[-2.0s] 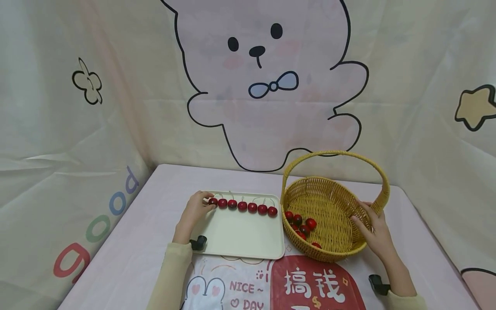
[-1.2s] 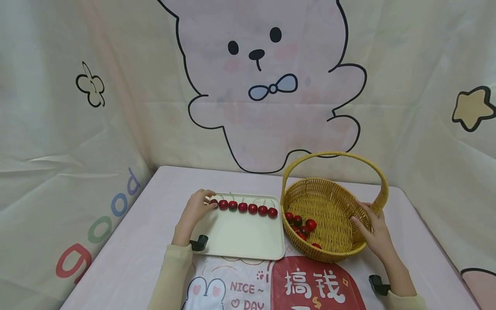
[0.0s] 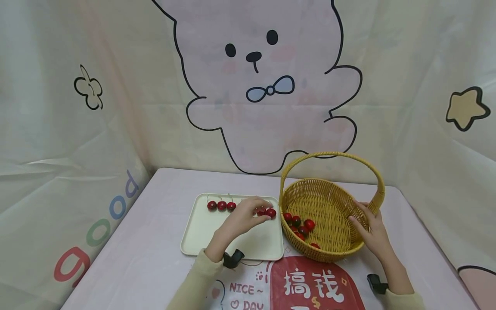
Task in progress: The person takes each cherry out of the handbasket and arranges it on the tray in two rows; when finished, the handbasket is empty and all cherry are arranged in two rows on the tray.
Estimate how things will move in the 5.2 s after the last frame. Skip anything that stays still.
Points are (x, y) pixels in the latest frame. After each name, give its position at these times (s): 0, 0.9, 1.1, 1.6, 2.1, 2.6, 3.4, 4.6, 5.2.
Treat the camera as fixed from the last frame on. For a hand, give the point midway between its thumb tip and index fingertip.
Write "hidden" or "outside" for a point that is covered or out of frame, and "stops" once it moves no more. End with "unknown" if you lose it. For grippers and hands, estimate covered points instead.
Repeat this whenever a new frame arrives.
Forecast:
dark red cherry: (314, 245) (314, 245) (314, 245) (315, 245) (317, 245) (320, 240) (317, 233) (292, 223) (276, 222)
left hand: (275, 214) (323, 240) (324, 245) (323, 247) (323, 248) (327, 243) (324, 236) (295, 225) (283, 225)

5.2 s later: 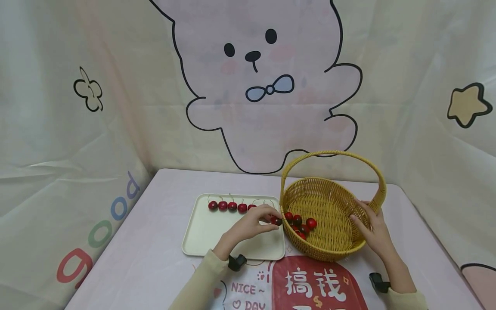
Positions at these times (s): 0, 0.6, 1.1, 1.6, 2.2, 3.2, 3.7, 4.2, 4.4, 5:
dark red cherry: (277, 221) (271, 226) (272, 230) (272, 232) (270, 229) (273, 230) (273, 230) (273, 230) hidden hidden
left hand: (284, 225) (279, 229) (278, 234) (277, 236) (277, 234) (279, 233) (279, 229) (293, 224) (303, 223) (319, 227)

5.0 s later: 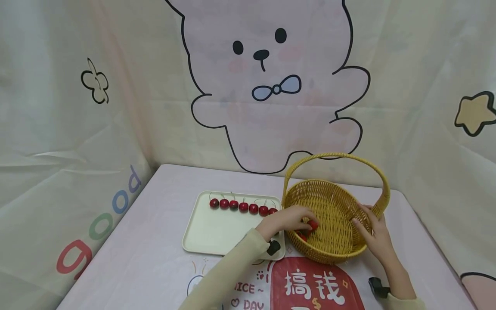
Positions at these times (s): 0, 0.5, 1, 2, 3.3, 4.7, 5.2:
red cherry: (313, 225) (314, 224) (313, 225) (315, 220) (291, 223) (262, 227) (263, 228)
left hand: (320, 229) (320, 227) (320, 230) (322, 227) (297, 226) (268, 232) (268, 233)

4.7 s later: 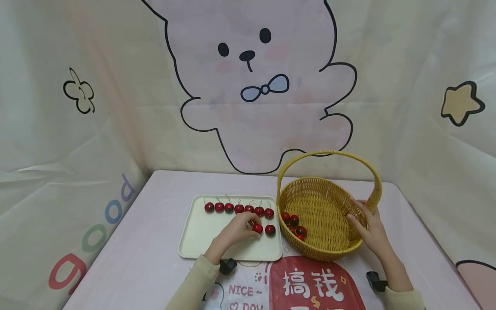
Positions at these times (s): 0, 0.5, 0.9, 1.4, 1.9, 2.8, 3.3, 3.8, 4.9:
left hand: (264, 233) (264, 234) (264, 233) (263, 231) (266, 227) (301, 225) (307, 233) (308, 238) (310, 240)

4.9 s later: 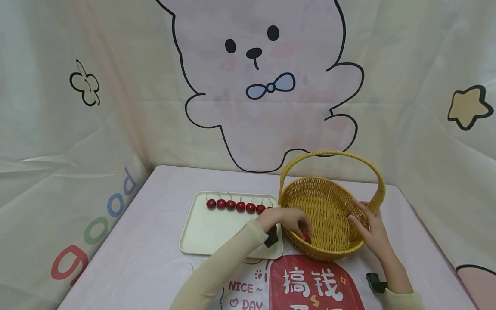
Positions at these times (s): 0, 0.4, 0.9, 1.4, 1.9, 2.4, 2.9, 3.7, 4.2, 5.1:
red cherry: (306, 238) (312, 231) (312, 223) (302, 220) (284, 213) (266, 208) (254, 209) (249, 216) (250, 221) (250, 224)
left hand: (311, 240) (318, 233) (317, 226) (308, 222) (290, 216) (271, 210) (263, 213) (255, 218) (256, 224) (255, 227)

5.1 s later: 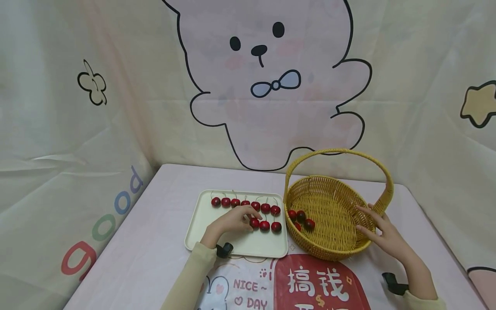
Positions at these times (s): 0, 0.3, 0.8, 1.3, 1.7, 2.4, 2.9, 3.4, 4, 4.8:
left hand: (260, 226) (260, 226) (262, 222) (274, 220) (289, 223) (312, 223) (316, 221) (317, 224) (316, 227) (322, 222)

